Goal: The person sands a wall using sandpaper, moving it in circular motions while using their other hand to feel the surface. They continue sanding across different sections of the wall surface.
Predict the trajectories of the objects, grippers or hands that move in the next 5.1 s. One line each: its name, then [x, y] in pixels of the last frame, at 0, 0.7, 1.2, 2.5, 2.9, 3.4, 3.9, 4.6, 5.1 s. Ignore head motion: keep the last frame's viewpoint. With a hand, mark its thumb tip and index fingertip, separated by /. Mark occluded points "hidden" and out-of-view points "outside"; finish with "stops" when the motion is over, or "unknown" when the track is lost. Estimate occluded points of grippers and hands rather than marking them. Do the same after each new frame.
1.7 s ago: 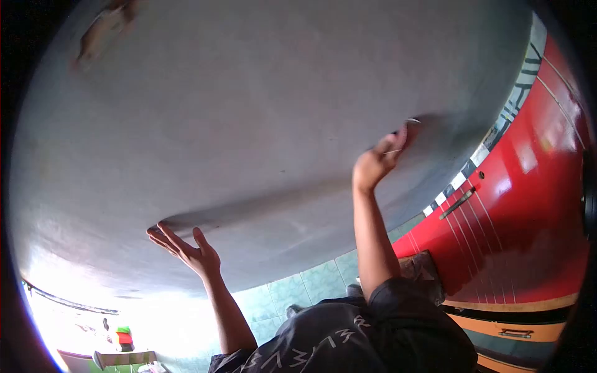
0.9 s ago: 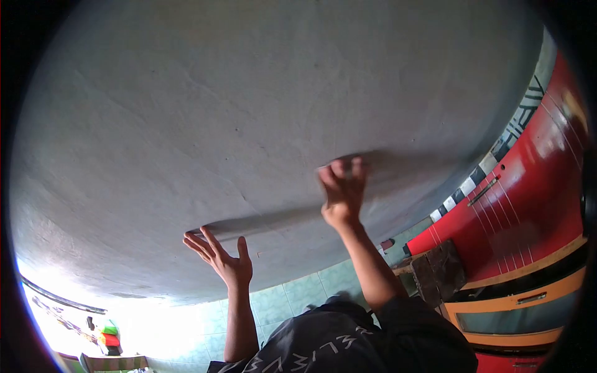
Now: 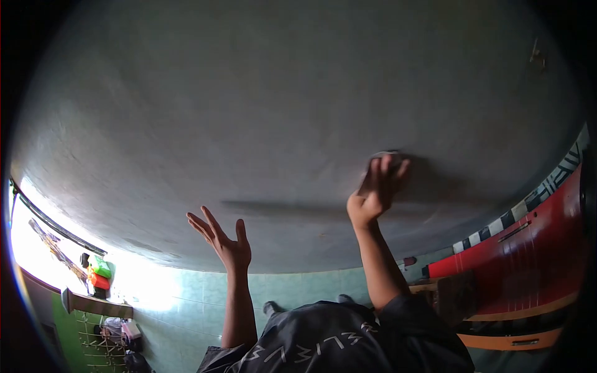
sandpaper piece: [382, 164] [231, 180] [202, 167] [130, 161] [137, 179] [106, 93] [109, 131] [119, 115] [169, 132]
left hand: [239, 219]/[203, 206] [163, 217]/[138, 207] [159, 218]/[134, 208] unknown
right hand: [368, 175]/[376, 158] [231, 188]/[224, 173] [203, 178]/[186, 163] [142, 160]/[118, 156] [145, 167]/[126, 167] [119, 93]/[93, 93] [117, 127]/[101, 123] [131, 108]/[113, 111] [179, 136]/[160, 133]

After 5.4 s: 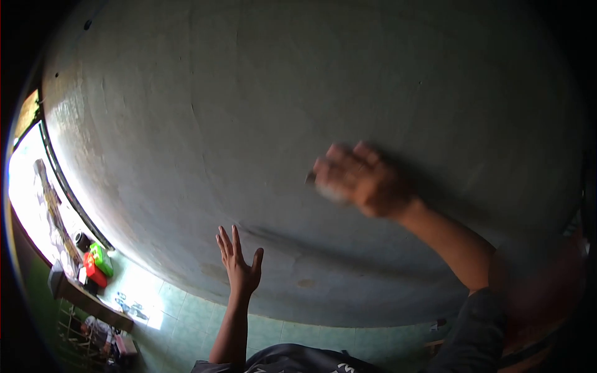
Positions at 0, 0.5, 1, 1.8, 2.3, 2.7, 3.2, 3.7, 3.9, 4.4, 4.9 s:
sandpaper piece: [329, 183] [447, 148] [366, 172] [307, 188] [307, 191] [305, 196] [310, 175] [326, 177] [292, 96] [322, 134] [303, 129]
left hand: [260, 251]/[234, 225] [273, 258]/[251, 232] [276, 259]/[252, 232] [259, 258]/[237, 233] [292, 228]/[287, 201] [321, 214]/[306, 182] [330, 188]/[316, 155] [316, 187]/[335, 170] [306, 125]/[316, 101] [326, 149]/[339, 129] [308, 147]/[314, 124]
right hand: [346, 187]/[322, 176] [438, 164]/[441, 137] [372, 180]/[355, 160] [326, 192]/[303, 182] [319, 213]/[313, 199] [352, 223]/[350, 211] [400, 237]/[410, 225] stops

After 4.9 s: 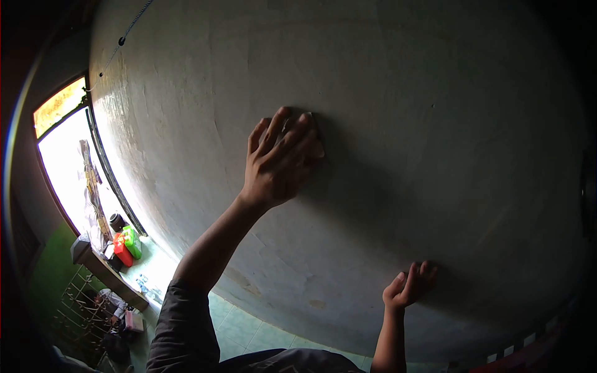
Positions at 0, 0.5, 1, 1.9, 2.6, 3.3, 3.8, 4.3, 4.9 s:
sandpaper piece: [306, 136] [326, 207] [286, 176] [311, 252] [258, 186] [174, 103] [164, 117] [179, 157] [183, 173]
left hand: [310, 157]/[317, 132] [319, 204]/[343, 198] [282, 168]/[296, 153] [309, 263]/[328, 261] [267, 188]/[269, 166] [194, 109]/[183, 89] [178, 121]/[171, 104] [187, 157]/[183, 142] [191, 178]/[184, 163]
right hand: [405, 275]/[415, 262] [405, 275]/[414, 262] [403, 273]/[417, 259] [394, 267]/[418, 259] [388, 263]/[416, 258] [339, 256]/[371, 255] [298, 251]/[329, 249] [287, 247]/[319, 246] [324, 270]/[355, 267]

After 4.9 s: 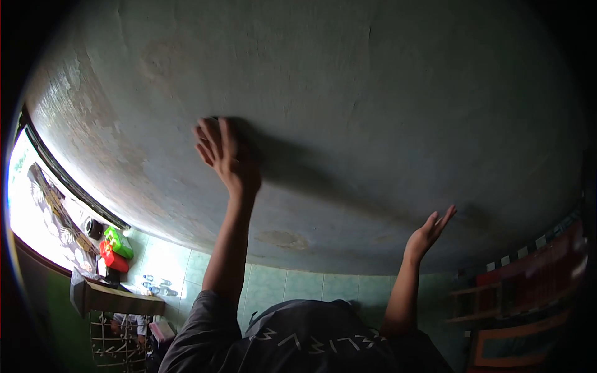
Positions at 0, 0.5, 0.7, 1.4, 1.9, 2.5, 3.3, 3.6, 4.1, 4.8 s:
sandpaper piece: [224, 135] [385, 219] [346, 196] [348, 197] [339, 192] [321, 205] [235, 170] [169, 131] [197, 162] [253, 182]
left hand: [240, 140]/[225, 117] [386, 222]/[403, 209] [342, 197]/[331, 186] [365, 195]/[355, 185] [359, 188]/[348, 177] [326, 206]/[340, 193] [241, 169]/[243, 152] [197, 137]/[175, 118] [213, 165]/[194, 149] [270, 188]/[250, 173]
right hand: [439, 213]/[454, 205] [476, 199]/[489, 195] [480, 199]/[496, 194] [470, 202]/[488, 192] [473, 202]/[489, 192] [398, 188]/[427, 178] [384, 185]/[410, 174] stops

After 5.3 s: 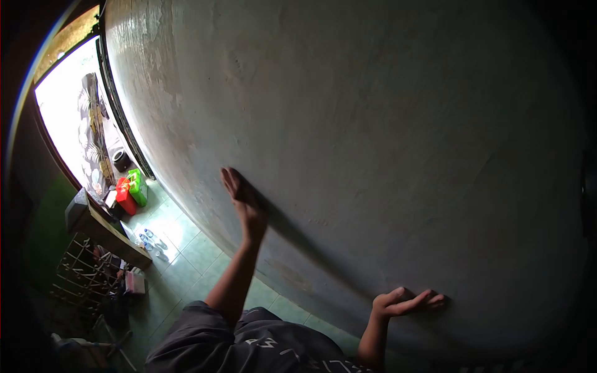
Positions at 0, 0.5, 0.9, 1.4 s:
sandpaper piece: [237, 183] [191, 103] [197, 101] [179, 42]
left hand: [245, 187]/[232, 166] [205, 120]/[200, 95] [204, 110]/[206, 81] [189, 54]/[188, 23]
right hand: [407, 289]/[435, 289] [396, 293]/[425, 288] [287, 260]/[322, 254] [254, 224]/[290, 221]

